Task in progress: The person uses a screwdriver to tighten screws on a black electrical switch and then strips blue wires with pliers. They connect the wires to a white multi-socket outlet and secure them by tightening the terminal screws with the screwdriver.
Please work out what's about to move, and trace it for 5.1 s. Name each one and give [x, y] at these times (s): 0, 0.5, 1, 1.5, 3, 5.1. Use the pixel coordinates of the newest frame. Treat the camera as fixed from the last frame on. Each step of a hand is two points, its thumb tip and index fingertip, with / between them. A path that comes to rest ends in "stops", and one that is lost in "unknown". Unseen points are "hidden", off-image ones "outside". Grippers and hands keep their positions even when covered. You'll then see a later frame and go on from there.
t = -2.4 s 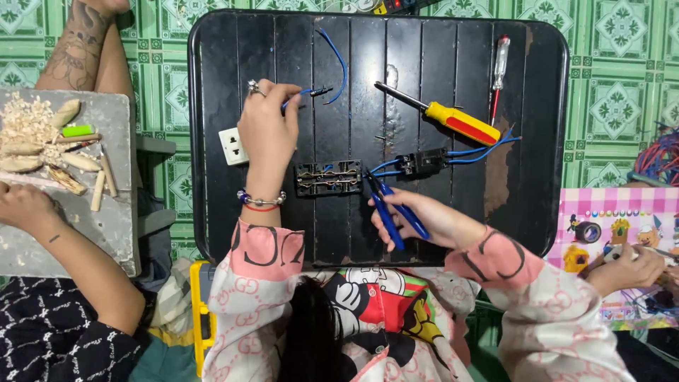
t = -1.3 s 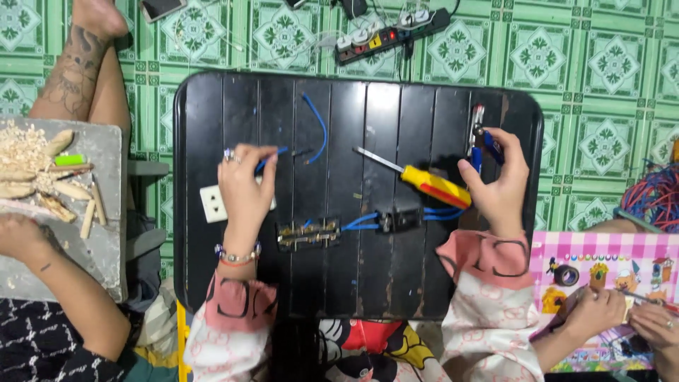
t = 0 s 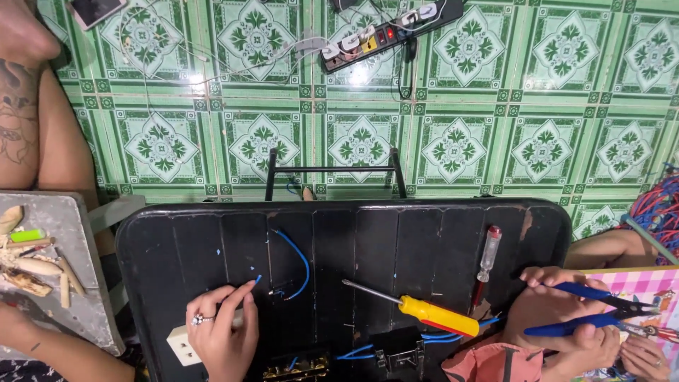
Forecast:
blue-handled cutting pliers: [594, 310] [559, 289] [511, 206] [539, 207] [548, 198] [398, 243]
short blue wire piece: [256, 281] [266, 266] [247, 203] [264, 176] hidden [260, 186]
black socket base with brass contacts: [296, 367] [296, 367] [296, 367] [296, 367] [280, 303] [283, 300]
left hand: [248, 302]/[249, 289] [262, 290]/[264, 284] [219, 230]/[217, 227] [257, 198]/[257, 189] [275, 298]/[263, 267] [199, 241]/[200, 218]
right hand: [555, 334]/[582, 330] [558, 297]/[573, 267] [500, 204]/[519, 189] [556, 212]/[542, 183] [571, 207]/[546, 179] [394, 246]/[405, 226]

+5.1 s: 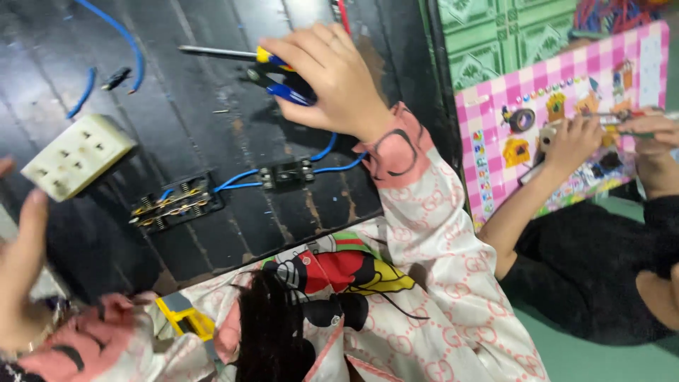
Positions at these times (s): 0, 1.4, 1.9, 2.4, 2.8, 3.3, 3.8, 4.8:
blue-handled cutting pliers: [278, 81] [323, 86] [513, 132] [318, 249] [307, 244] [308, 247] [307, 246] [303, 263]
short blue wire piece: [84, 93] [193, 152] [249, 233] [261, 227] [259, 227] [259, 230] [268, 230] [269, 256]
left hand: [30, 193]/[8, 162] [187, 161]/[193, 144] [244, 238]/[244, 231] [255, 232]/[255, 228] [254, 234]/[254, 229] [254, 237]/[253, 233] [258, 236]/[261, 232] [260, 265]/[276, 224]
right hand: [281, 93]/[265, 42] [326, 104]/[310, 70] [465, 173]/[485, 80] [315, 242]/[299, 242] [309, 242]/[296, 242] [308, 243]/[296, 242] [308, 244]/[294, 242] [311, 258]/[290, 257]

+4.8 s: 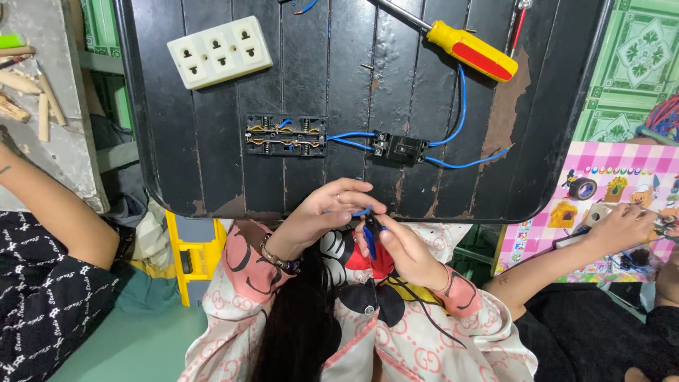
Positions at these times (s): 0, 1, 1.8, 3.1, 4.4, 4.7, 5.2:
blue-handled cutting pliers: [369, 233] [369, 204] [366, 195] [366, 191] [363, 189] [370, 183] [414, 188]
short blue wire piece: [361, 213] [334, 194] [360, 141] hidden hidden hidden [231, 84]
left hand: [350, 218]/[372, 186] [358, 175]/[349, 179] [353, 149]/[345, 153] [353, 144]/[346, 147] [350, 142]/[343, 145] [351, 145]/[343, 149] [243, 84]/[244, 73]
right hand: [381, 232]/[357, 223] [351, 215]/[355, 220] [357, 165]/[355, 180] [360, 153]/[355, 172] [357, 154]/[354, 172] [369, 155]/[357, 168] [404, 198]/[388, 155]

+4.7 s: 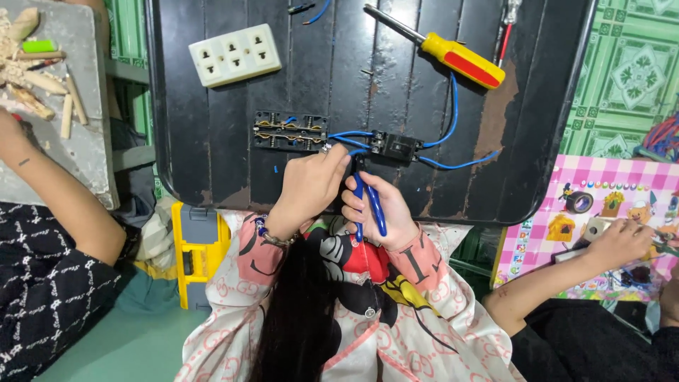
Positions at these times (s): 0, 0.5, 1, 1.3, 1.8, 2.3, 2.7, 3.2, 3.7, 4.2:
blue-handled cutting pliers: [366, 197] [407, 198] [386, 101] [393, 84] [398, 77] stops
short blue wire piece: hidden [246, 89] [278, 84] stops
yellow and red screwdriver: [442, 51] [442, 51] [442, 51] [442, 51] [442, 51] [442, 51] [442, 51] [442, 51] [442, 51] [432, 37]
left hand: [348, 158]/[341, 163] [252, 101]/[254, 92] [255, 138]/[249, 124] [272, 167]/[252, 142] [266, 161]/[251, 143] [264, 161]/[253, 162] [249, 140]/[241, 146] [318, 72]/[308, 70] [317, 199]/[330, 196] [362, 213]/[372, 201]
right hand: [366, 170]/[354, 183] [397, 206]/[383, 169] [387, 119]/[394, 74] [388, 103]/[401, 63] [476, 63]/[470, 59] [504, 50]/[489, 46] [522, 43]/[499, 40] [550, 37]/[523, 37] [464, 62]/[466, 66] [430, 61]/[446, 38]

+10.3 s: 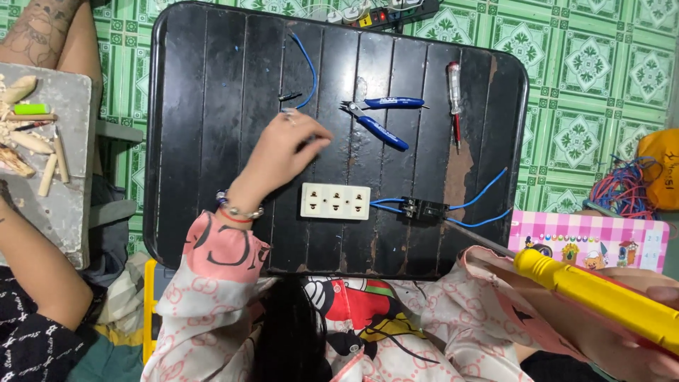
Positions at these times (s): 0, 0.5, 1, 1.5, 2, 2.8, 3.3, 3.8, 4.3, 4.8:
yellow and red screwdriver: hidden [494, 253] [519, 258] [513, 262] [510, 263] [434, 196] [402, 183] [387, 185] [399, 182] [390, 183]
white multi-socket outlet cover: [335, 202] [335, 202] [337, 202] [339, 202] [338, 202] [354, 181] [353, 188] stops
left hand: [326, 142]/[329, 129] [324, 208]/[322, 199] [327, 208]/[334, 199] [336, 205]/[335, 197] [332, 207]/[324, 202] [327, 190]/[343, 181] [332, 210]/[344, 182] stops

